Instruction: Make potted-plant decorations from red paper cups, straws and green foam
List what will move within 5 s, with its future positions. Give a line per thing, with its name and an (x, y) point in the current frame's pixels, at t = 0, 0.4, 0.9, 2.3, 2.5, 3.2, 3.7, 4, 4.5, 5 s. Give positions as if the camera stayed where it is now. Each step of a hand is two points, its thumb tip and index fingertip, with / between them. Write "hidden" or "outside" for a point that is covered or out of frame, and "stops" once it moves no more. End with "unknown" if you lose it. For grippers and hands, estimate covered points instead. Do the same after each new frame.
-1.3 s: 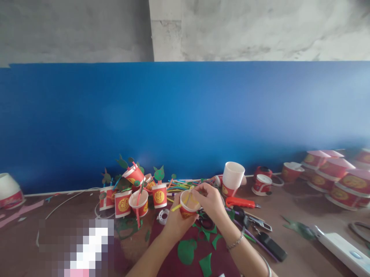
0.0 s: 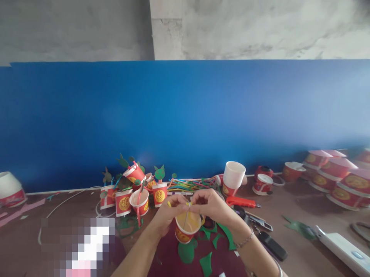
red paper cup with yellow straws: (187, 228) (187, 235) (186, 225) (180, 204) (181, 204) (174, 207) (177, 209) (178, 206) (184, 225) (186, 231)
round green foam leaf: (187, 252) (187, 252) (187, 252) (187, 252) (187, 252) (187, 252) (182, 248) (184, 234) (190, 196) (187, 198)
left hand: (190, 208)/(186, 208) (189, 206)/(186, 209) (190, 202)/(190, 199) (181, 200)/(184, 201) (182, 200)/(185, 201) (172, 191)/(171, 193) (176, 191)/(176, 188) (177, 192)/(177, 189) (189, 203)/(189, 200) (191, 208)/(191, 201)
right hand: (188, 209)/(193, 209) (189, 211)/(194, 210) (189, 199)/(193, 201) (186, 201)/(185, 205) (186, 199)/(186, 205) (194, 226)/(191, 221) (192, 251)/(184, 244) (194, 234)/(184, 240) (196, 195)/(186, 190) (193, 197)/(184, 190)

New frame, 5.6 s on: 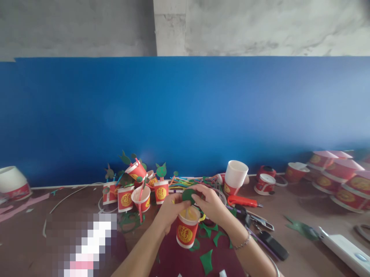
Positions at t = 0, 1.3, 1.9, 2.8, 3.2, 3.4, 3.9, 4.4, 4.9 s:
red paper cup with yellow straws: (187, 229) (188, 226) (188, 225) (184, 218) (184, 222) (181, 219) (179, 203) (176, 209) (176, 214)
round green foam leaf: (188, 196) (186, 194) (184, 194) (180, 188) (183, 190) (179, 189) (166, 180) (173, 184) (174, 190)
left hand: (193, 201)/(193, 199) (191, 199)/(191, 197) (192, 200)/(191, 198) (184, 189)/(184, 189) (187, 192)/(187, 191) (184, 191)/(182, 188) (170, 182)/(169, 183) (173, 187)/(173, 187) (166, 193)/(171, 187)
right hand: (195, 195)/(186, 191) (193, 194)/(192, 195) (192, 195)/(191, 196) (193, 191)/(193, 201) (193, 198)/(191, 206) (193, 196)/(189, 196) (158, 264)/(150, 253) (208, 213)/(200, 212) (187, 242)/(184, 238)

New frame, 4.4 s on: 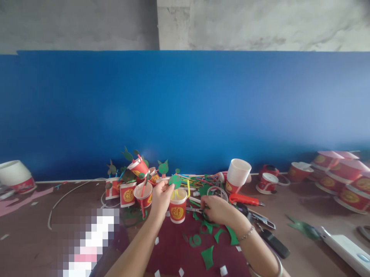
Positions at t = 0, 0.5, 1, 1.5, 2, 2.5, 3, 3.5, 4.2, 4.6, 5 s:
red paper cup with yellow straws: (178, 206) (177, 210) (178, 216) (181, 219) (181, 219) (181, 220) (185, 212) (181, 220) stops
round green foam leaf: (175, 181) (176, 187) (182, 195) (183, 198) (180, 197) (183, 197) (182, 198) (181, 199) hidden hidden hidden
thin white tape roll: (217, 196) (217, 196) (217, 196) (217, 196) (215, 196) (207, 187) (200, 189) (197, 193) (196, 190) (196, 191) (197, 193)
left hand: (175, 184)/(175, 184) (168, 190)/(173, 184) (168, 190)/(176, 183) (191, 196)/(195, 193) (186, 193)/(188, 198) (188, 197)/(190, 199) (195, 206)/(198, 209) (190, 196)/(189, 200) (188, 195)/(189, 194) (187, 194)/(187, 195) (188, 195)/(184, 199)
right hand: (209, 211)/(201, 209) (188, 238)/(185, 234) (192, 238)/(188, 238) (196, 193)/(194, 191) (222, 201)/(215, 201) (207, 195)/(207, 195) (201, 199)/(202, 198) (195, 193)/(196, 200) (195, 196)/(192, 202) (193, 196)/(193, 205) (191, 193)/(190, 203)

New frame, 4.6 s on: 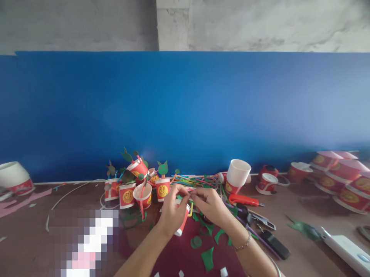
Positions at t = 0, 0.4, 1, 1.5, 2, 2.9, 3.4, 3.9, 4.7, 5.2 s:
thin white tape roll: (195, 192) (197, 194) (198, 196) (197, 195) (196, 195) (197, 194) (199, 194) hidden hidden (204, 198)
left hand: (187, 195)/(187, 196) (188, 196)/(184, 201) (185, 189)/(178, 187) (184, 189)/(180, 186) (184, 198)/(190, 184) (187, 195)/(187, 190) (183, 187)/(182, 195) (185, 191)/(185, 198) (186, 191)/(187, 199) (184, 190)/(184, 196)
right hand: (193, 197)/(193, 206) (191, 194)/(190, 204) (192, 188)/(191, 194) (190, 192)/(193, 197) (191, 197)/(191, 202) (192, 195)/(192, 199) (194, 189)/(190, 187) (192, 192)/(188, 197) (192, 194)/(190, 198) (202, 195)/(203, 206)

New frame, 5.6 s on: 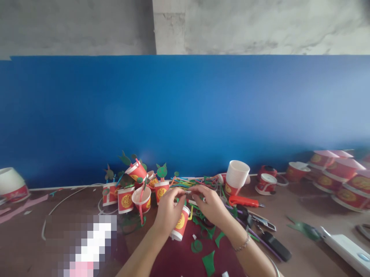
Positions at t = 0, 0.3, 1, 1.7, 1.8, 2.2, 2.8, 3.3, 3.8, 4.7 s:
red paper cup with yellow straws: (180, 223) (180, 223) (178, 221) (179, 222) (179, 222) (178, 221) (180, 224) (183, 226) (188, 230) (189, 230)
thin white tape roll: (200, 199) (211, 206) (221, 207) stops
small gray craft knife: hidden hidden (200, 197) (191, 197) (192, 198) (198, 193) hidden hidden hidden hidden
left hand: (184, 195)/(187, 195) (183, 194)/(184, 197) (179, 189)/(178, 190) (177, 190)/(179, 191) (177, 190)/(179, 191) (178, 190)/(179, 191) (182, 195)/(184, 189) (185, 201)/(189, 199) (190, 211)/(197, 209) (190, 211)/(196, 208)
right hand: (195, 193)/(188, 190) (207, 195)/(201, 196) (205, 199)/(201, 193) (190, 198)/(189, 197) (190, 197)/(189, 198) (202, 195)/(198, 191) (187, 195)/(189, 199) (198, 189)/(199, 193) (196, 190)/(199, 194) (195, 190)/(196, 191)

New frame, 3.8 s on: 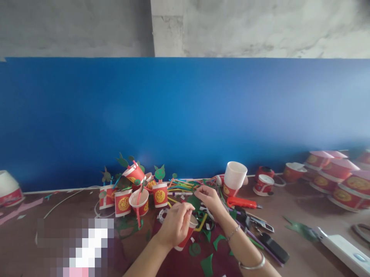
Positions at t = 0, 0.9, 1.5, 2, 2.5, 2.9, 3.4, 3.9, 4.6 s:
red paper cup with yellow straws: (186, 232) (186, 233) (186, 230) (187, 229) (175, 223) (176, 222) (177, 227) (174, 224) (169, 222)
round green foam leaf: hidden hidden (190, 200) (190, 199) (177, 198) (176, 196) (175, 198) hidden hidden
left hand: (188, 213)/(194, 211) (188, 213)/(194, 210) (187, 212)/(193, 209) (187, 214)/(193, 209) (171, 196)/(173, 193) (170, 196)/(173, 191) (171, 197)/(174, 192) (169, 194)/(172, 190) (168, 192)/(171, 187)
right hand: (194, 192)/(197, 195) (193, 192)/(194, 192) (193, 195)/(192, 189) (193, 195)/(190, 188) (197, 200)/(195, 203) (200, 245)/(193, 240) (205, 219)/(200, 219) (202, 231)/(196, 223) (199, 251)/(191, 242)

